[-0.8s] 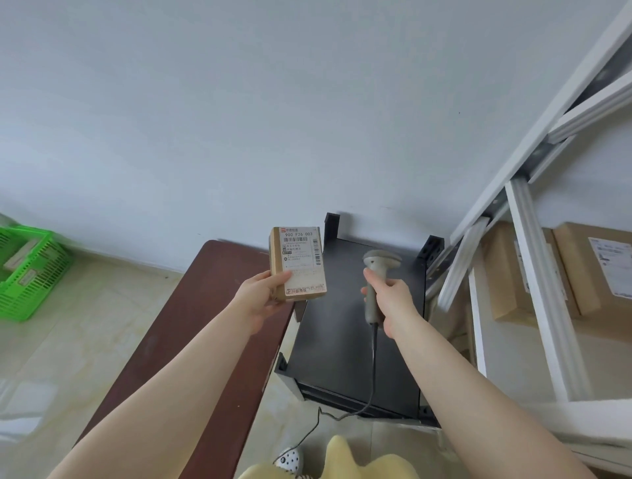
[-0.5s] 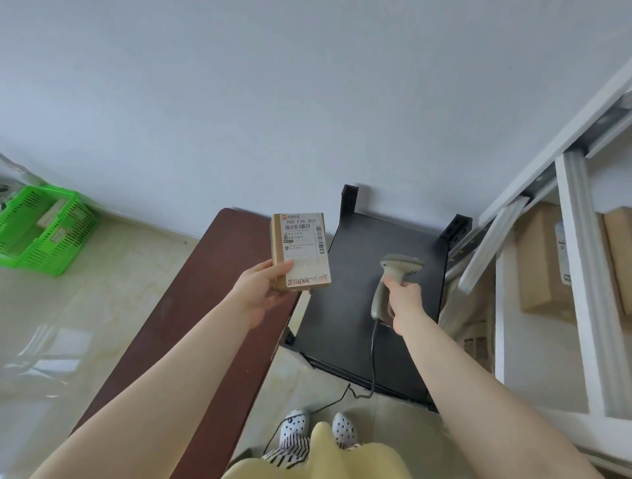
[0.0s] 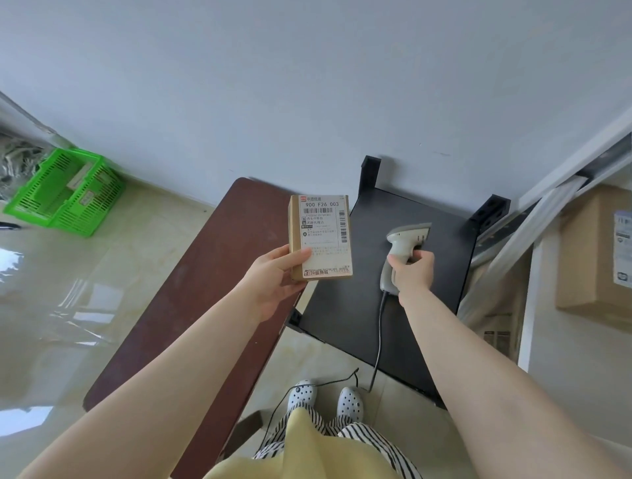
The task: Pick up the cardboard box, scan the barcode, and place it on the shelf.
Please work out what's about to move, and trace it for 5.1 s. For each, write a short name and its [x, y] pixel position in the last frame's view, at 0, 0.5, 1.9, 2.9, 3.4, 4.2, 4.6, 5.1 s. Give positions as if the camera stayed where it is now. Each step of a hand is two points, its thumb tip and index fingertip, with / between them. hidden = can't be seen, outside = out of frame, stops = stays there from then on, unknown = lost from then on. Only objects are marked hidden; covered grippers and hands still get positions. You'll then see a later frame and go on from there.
small cardboard box with white shipping label: [321, 237] [335, 238] outside outside outside outside outside outside
left hand: [309, 254]/[312, 248] [323, 255]/[325, 249] outside/[380, 464] outside outside outside outside outside
right hand: [392, 256]/[409, 256] [400, 248]/[409, 258] outside outside outside outside outside outside

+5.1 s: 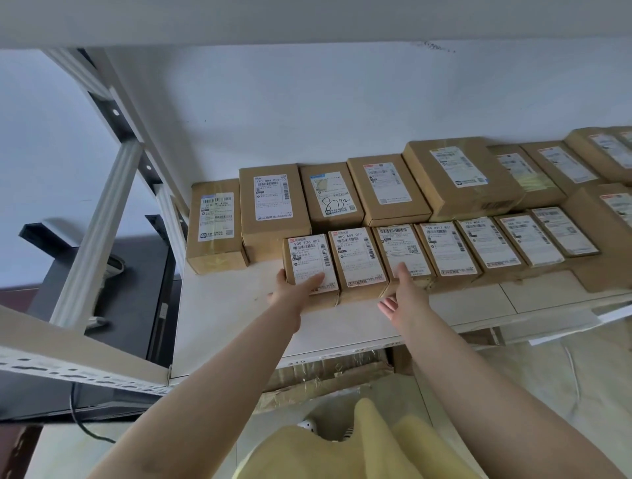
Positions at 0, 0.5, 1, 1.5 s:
left hand: [329, 269]/[299, 270] [324, 269]/[283, 276] [346, 278]/[306, 318] [371, 266]/[360, 292]
right hand: [396, 263]/[392, 282] [388, 264]/[390, 277] [404, 270]/[403, 286] [404, 270]/[406, 286]

